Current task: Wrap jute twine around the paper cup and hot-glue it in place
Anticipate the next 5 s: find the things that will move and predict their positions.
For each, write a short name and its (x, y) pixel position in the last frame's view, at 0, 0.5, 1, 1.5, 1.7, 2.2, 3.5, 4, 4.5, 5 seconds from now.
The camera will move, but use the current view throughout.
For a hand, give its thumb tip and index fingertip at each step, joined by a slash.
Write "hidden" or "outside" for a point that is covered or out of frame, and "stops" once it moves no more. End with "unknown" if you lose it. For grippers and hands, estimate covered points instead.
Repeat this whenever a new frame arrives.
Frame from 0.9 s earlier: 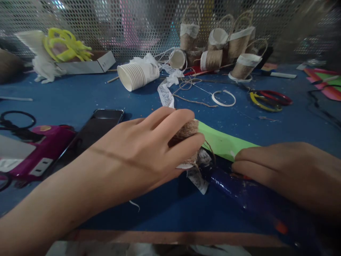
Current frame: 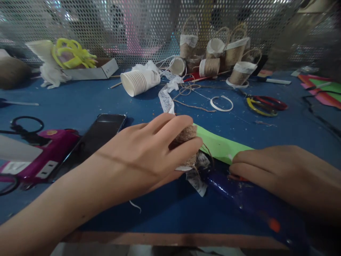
left hand: (173, 156)/(192, 144) (172, 154)/(191, 143) (174, 153)/(192, 144) (173, 153)/(192, 144) (173, 153)/(192, 144) (175, 154)/(191, 144) (172, 155)/(192, 141) (171, 156)/(192, 141) (171, 155)/(192, 140) (185, 162)/(193, 141)
right hand: (243, 171)/(243, 186) (242, 170)/(242, 184) (243, 169)/(242, 184) (244, 170)/(243, 184) (240, 169)/(240, 183) (241, 171)/(240, 184) (243, 173)/(236, 182) stops

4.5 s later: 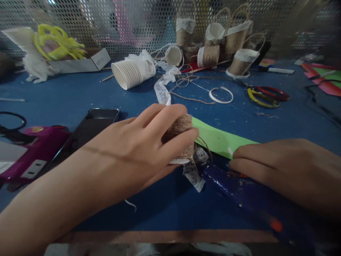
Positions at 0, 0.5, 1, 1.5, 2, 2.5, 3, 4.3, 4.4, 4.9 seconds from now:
left hand: (166, 150)/(189, 134) (181, 158)/(189, 135) (191, 164)/(190, 137) (201, 188)/(189, 142) (194, 176)/(187, 141) (190, 165)/(189, 136) (188, 164)/(189, 136) (185, 161)/(189, 136) stops
right hand: (243, 163)/(235, 175) (243, 164)/(235, 175) (247, 161)/(238, 177) (244, 162)/(242, 180) (241, 164)/(239, 178) (243, 163)/(237, 176) stops

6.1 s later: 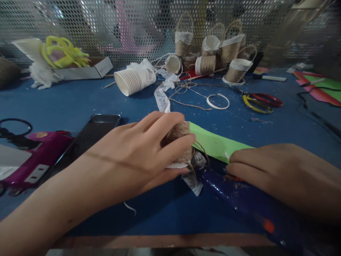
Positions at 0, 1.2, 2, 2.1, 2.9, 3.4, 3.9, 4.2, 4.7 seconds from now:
right hand: (242, 167)/(233, 179) (243, 167)/(233, 179) (238, 169)/(234, 180) (238, 170)/(235, 182) (235, 170)/(232, 180) (238, 172)/(237, 182) (237, 172)/(236, 183) (239, 172)/(230, 179) (239, 167)/(231, 177)

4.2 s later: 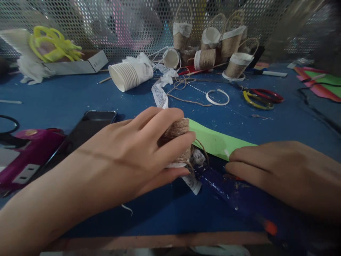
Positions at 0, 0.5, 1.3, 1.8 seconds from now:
blue hot glue gun: (249, 201) (249, 200) (252, 188) (260, 167)
right hand: (239, 171)/(230, 177) (239, 165)/(230, 175) (239, 168)/(247, 176) (243, 169)/(259, 177)

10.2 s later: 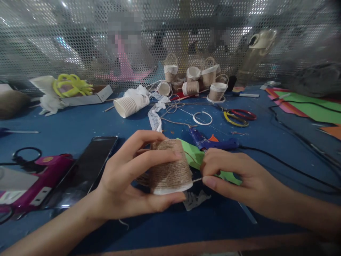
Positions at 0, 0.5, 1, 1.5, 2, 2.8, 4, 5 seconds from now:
twine-wrapped paper cup: (169, 167) (172, 169) (175, 169) (179, 164) (177, 166) (172, 158) (168, 158) (165, 153)
blue hot glue gun: (211, 144) (211, 144) (211, 144) (211, 144) (211, 144) (212, 146) hidden (255, 176)
jute twine strand: (198, 180) (198, 179) (198, 180) (200, 176) (197, 177) (198, 173) (198, 179) (187, 178)
left hand: (182, 190)/(178, 157) (184, 194)/(180, 160) (186, 193)/(180, 160) (189, 196)/(181, 152) (189, 190)/(176, 154) (175, 174)/(174, 145) (173, 176)/(172, 148) (171, 174)/(168, 142)
right hand: (202, 179)/(216, 191) (200, 179)/(209, 190) (198, 180)/(208, 191) (200, 176)/(211, 187) (198, 177)/(204, 186) (227, 150)/(210, 135) unknown

